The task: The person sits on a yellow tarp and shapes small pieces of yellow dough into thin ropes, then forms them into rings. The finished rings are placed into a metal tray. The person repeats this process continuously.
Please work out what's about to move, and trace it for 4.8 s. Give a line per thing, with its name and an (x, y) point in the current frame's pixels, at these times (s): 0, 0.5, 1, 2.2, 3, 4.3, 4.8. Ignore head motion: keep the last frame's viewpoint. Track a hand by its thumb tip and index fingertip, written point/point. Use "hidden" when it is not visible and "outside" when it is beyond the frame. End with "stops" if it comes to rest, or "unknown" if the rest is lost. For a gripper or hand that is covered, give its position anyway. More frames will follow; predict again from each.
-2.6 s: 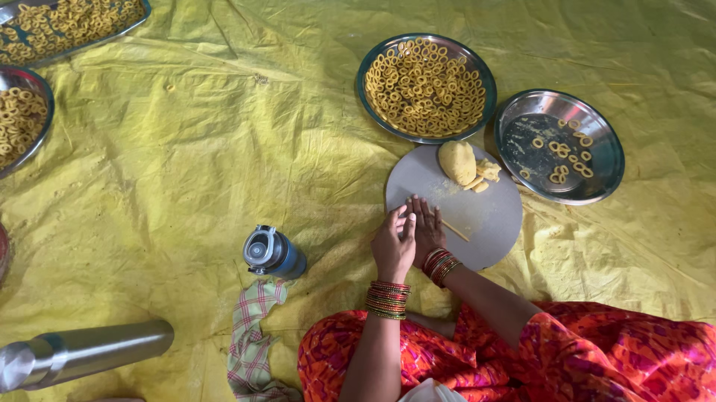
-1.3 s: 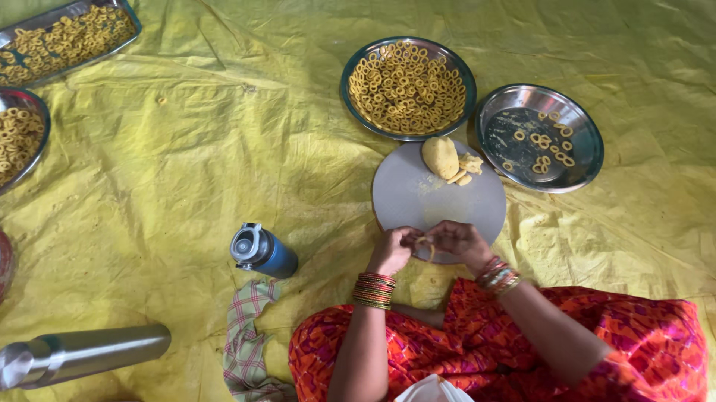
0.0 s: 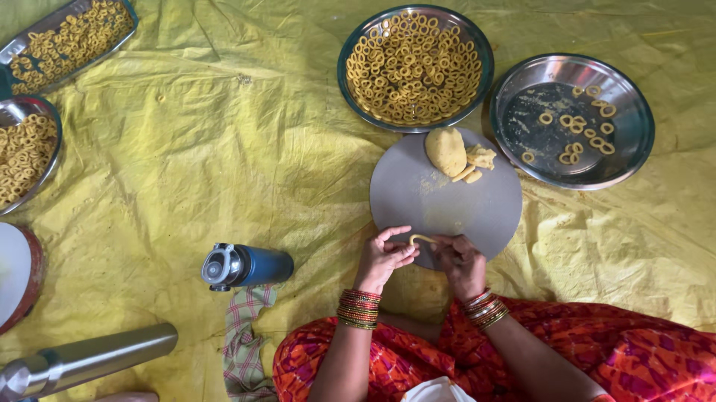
yellow dough strand: (420, 238) (421, 242) (417, 244) (413, 243) (492, 193) (550, 125) (550, 125)
short yellow dough strand: hidden hidden hidden hidden (452, 231) hidden (414, 241)
right hand: (440, 248)/(439, 239) (437, 248)/(434, 241) (419, 263)/(418, 253) (456, 231)/(448, 228) (499, 214)/(492, 201) (421, 256)/(416, 246) (432, 246)/(422, 233)

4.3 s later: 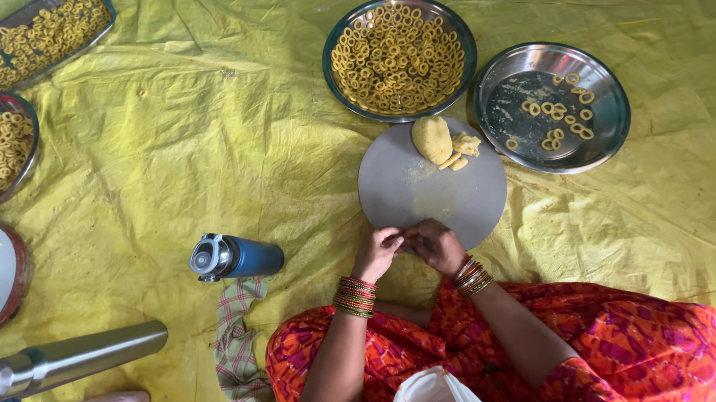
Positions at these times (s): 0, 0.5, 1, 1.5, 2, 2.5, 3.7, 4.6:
short yellow dough strand: hidden (405, 228) (414, 236) (411, 225) (395, 228) hidden (428, 212) hidden
left hand: (403, 239)/(403, 231) (397, 231)/(395, 216) (404, 248)/(403, 230) (397, 228)/(399, 220) (396, 227)/(395, 217) (401, 238)/(401, 226) (399, 222)/(400, 216) (390, 212)/(397, 209)
right hand: (413, 244)/(407, 234) (423, 233)/(412, 221) (427, 223)/(420, 216) (419, 231)/(415, 219) (411, 241)/(406, 232) (411, 242)/(407, 234) (468, 215)/(436, 210) (456, 164)/(461, 159)

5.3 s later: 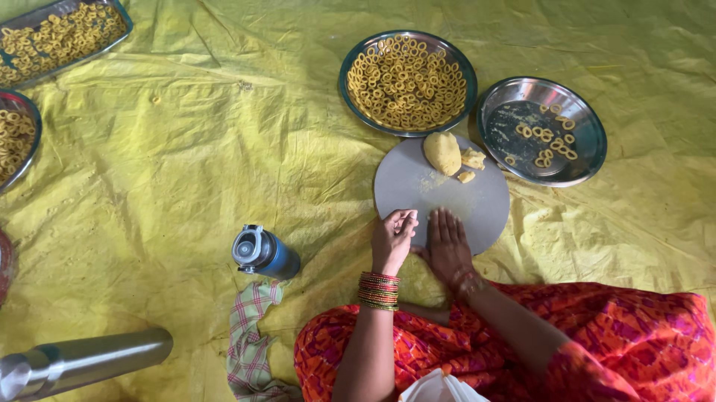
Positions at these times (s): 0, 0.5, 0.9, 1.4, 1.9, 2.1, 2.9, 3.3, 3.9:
right hand: (415, 247)/(436, 212) (414, 258)/(436, 222) (412, 255)/(436, 220) (414, 245)/(440, 210) (413, 219)/(435, 188) (410, 248)/(429, 211) (414, 240)/(433, 203) (413, 267)/(438, 230) (420, 263)/(445, 228)

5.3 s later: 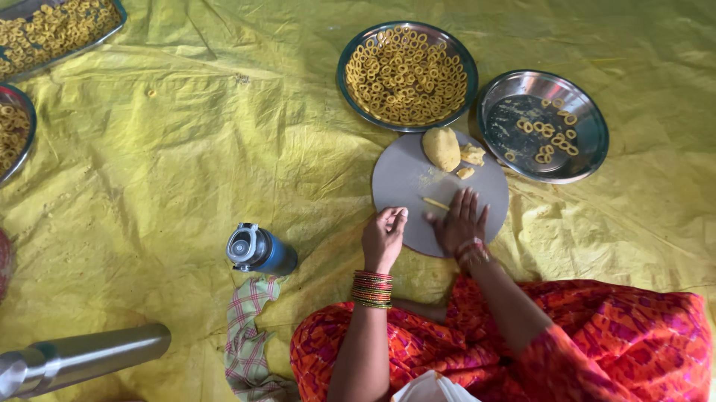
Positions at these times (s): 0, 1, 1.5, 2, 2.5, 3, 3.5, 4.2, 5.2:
small yellow dough piece: (444, 207) (433, 223) (437, 217) (436, 217) (434, 213) (436, 206) (436, 201) (443, 198) (450, 203)
right hand: (428, 213)/(461, 188) (403, 251)/(427, 215) (410, 227)/(421, 194) (406, 222)/(419, 189) (401, 214)/(413, 180) (407, 204)/(426, 175) (412, 211)/(435, 180) (421, 207)/(450, 180) (435, 215)/(465, 190)

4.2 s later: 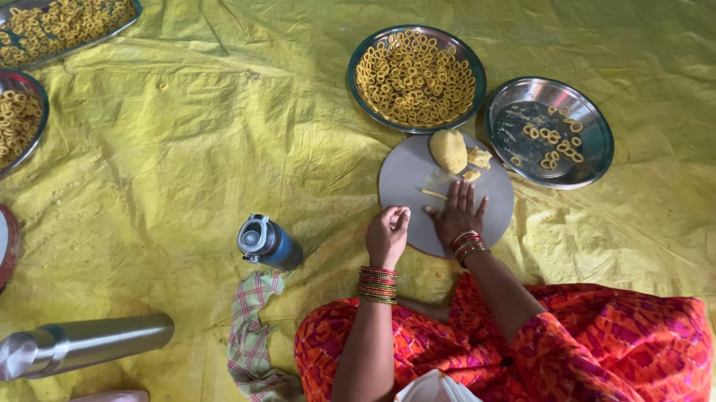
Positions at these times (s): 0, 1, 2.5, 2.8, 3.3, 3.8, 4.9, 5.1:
small yellow dough piece: (447, 199) (454, 203) (450, 224) (464, 197) (463, 193) (452, 215) (446, 224) (450, 210)
right hand: (426, 206)/(455, 181) (439, 215)/(470, 191) (434, 259)/(467, 232) (456, 200)/(497, 180) (444, 202)/(479, 182) (426, 231)/(454, 204) (411, 259)/(433, 220) (414, 217)/(434, 184)

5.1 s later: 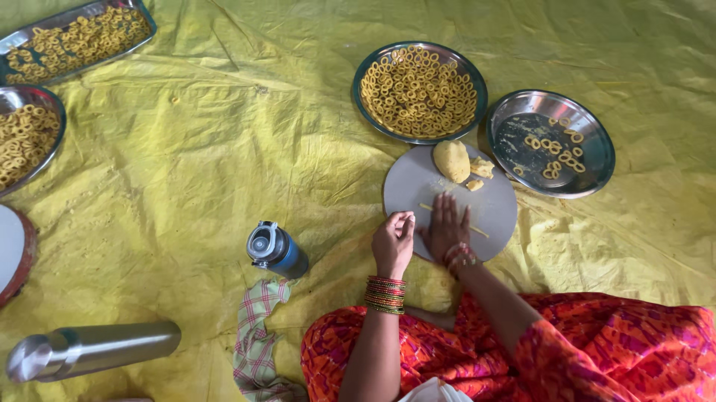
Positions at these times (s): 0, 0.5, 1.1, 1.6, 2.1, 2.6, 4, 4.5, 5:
small yellow dough piece: (454, 220) (449, 238) (446, 227) (445, 227) (442, 225) (445, 228) (455, 225) (457, 222) (462, 219)
right hand: (418, 227)/(438, 194) (404, 256)/(417, 220) (404, 234)/(414, 201) (402, 235)/(411, 201) (400, 234)/(408, 202) (409, 249)/(420, 214) (420, 236)/(451, 208) (427, 229)/(460, 204) (434, 221)/(469, 199)

